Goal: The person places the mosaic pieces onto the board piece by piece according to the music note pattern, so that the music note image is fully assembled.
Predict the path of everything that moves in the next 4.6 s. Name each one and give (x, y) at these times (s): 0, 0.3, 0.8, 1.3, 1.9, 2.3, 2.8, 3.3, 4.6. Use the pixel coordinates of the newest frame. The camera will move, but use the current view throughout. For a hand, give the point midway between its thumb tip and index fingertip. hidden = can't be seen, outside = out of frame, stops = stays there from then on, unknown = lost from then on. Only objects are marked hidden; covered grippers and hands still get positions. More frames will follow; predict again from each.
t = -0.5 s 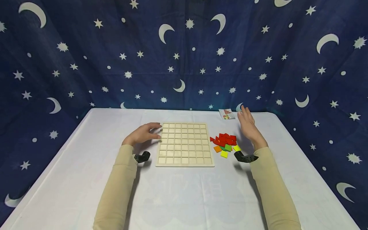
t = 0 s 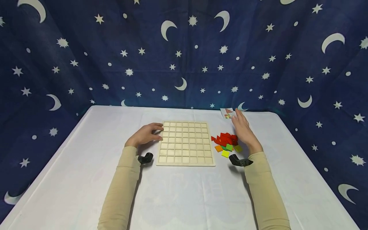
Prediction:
red square tile: hidden hidden hidden (223, 136) (221, 133) (221, 133) (216, 127) (195, 123) (185, 124)
right hand: (236, 112) (227, 126) (225, 134) (225, 136) (222, 134) (222, 134) (216, 127) (195, 124) (186, 125)

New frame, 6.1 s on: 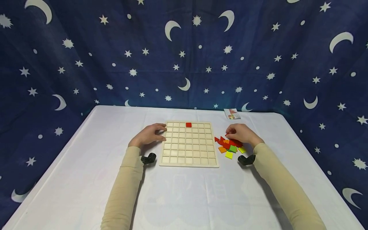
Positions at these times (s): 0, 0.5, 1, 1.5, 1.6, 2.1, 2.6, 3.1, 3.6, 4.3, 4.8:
red triangle tile: (228, 135) (226, 131) (225, 131) (204, 123) (201, 123) (194, 124) stops
right hand: (228, 136) (226, 134) (225, 133) (203, 125) (200, 125) (195, 125) (195, 125) (195, 125) (212, 125) (238, 138) (241, 138)

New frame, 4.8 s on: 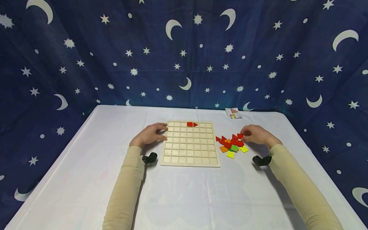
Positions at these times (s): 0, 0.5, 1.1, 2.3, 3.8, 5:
red square tile: (240, 136) (240, 133) (233, 127) (190, 128) stops
right hand: (242, 138) (242, 134) (234, 128) (191, 129) (223, 130) (229, 144)

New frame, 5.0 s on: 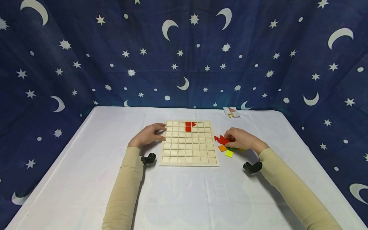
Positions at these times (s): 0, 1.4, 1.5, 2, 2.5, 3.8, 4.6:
red square tile: (227, 141) (200, 129) (197, 129) stops
right hand: (227, 144) (200, 130) (197, 129) (196, 130) (195, 129) (222, 138) (221, 134)

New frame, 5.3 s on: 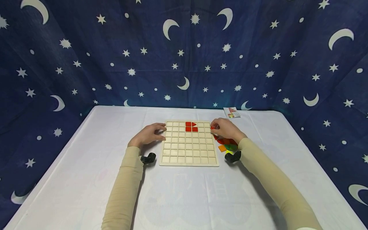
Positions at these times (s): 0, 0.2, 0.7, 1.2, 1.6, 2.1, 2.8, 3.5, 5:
red triangle tile: (213, 127) (206, 127) (202, 128) stops
right hand: (212, 130) (205, 130) (202, 130) (201, 129) (202, 129) (225, 131) (234, 142) stops

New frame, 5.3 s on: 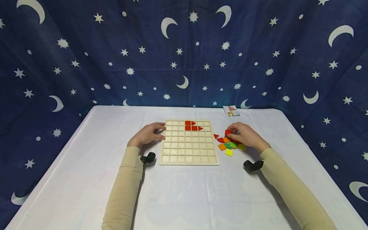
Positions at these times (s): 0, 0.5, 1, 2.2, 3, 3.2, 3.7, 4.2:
red square tile: (228, 133) (201, 133) (189, 132) stops
right hand: (229, 134) (202, 133) (190, 134) (195, 132) (240, 136) (242, 140) stops

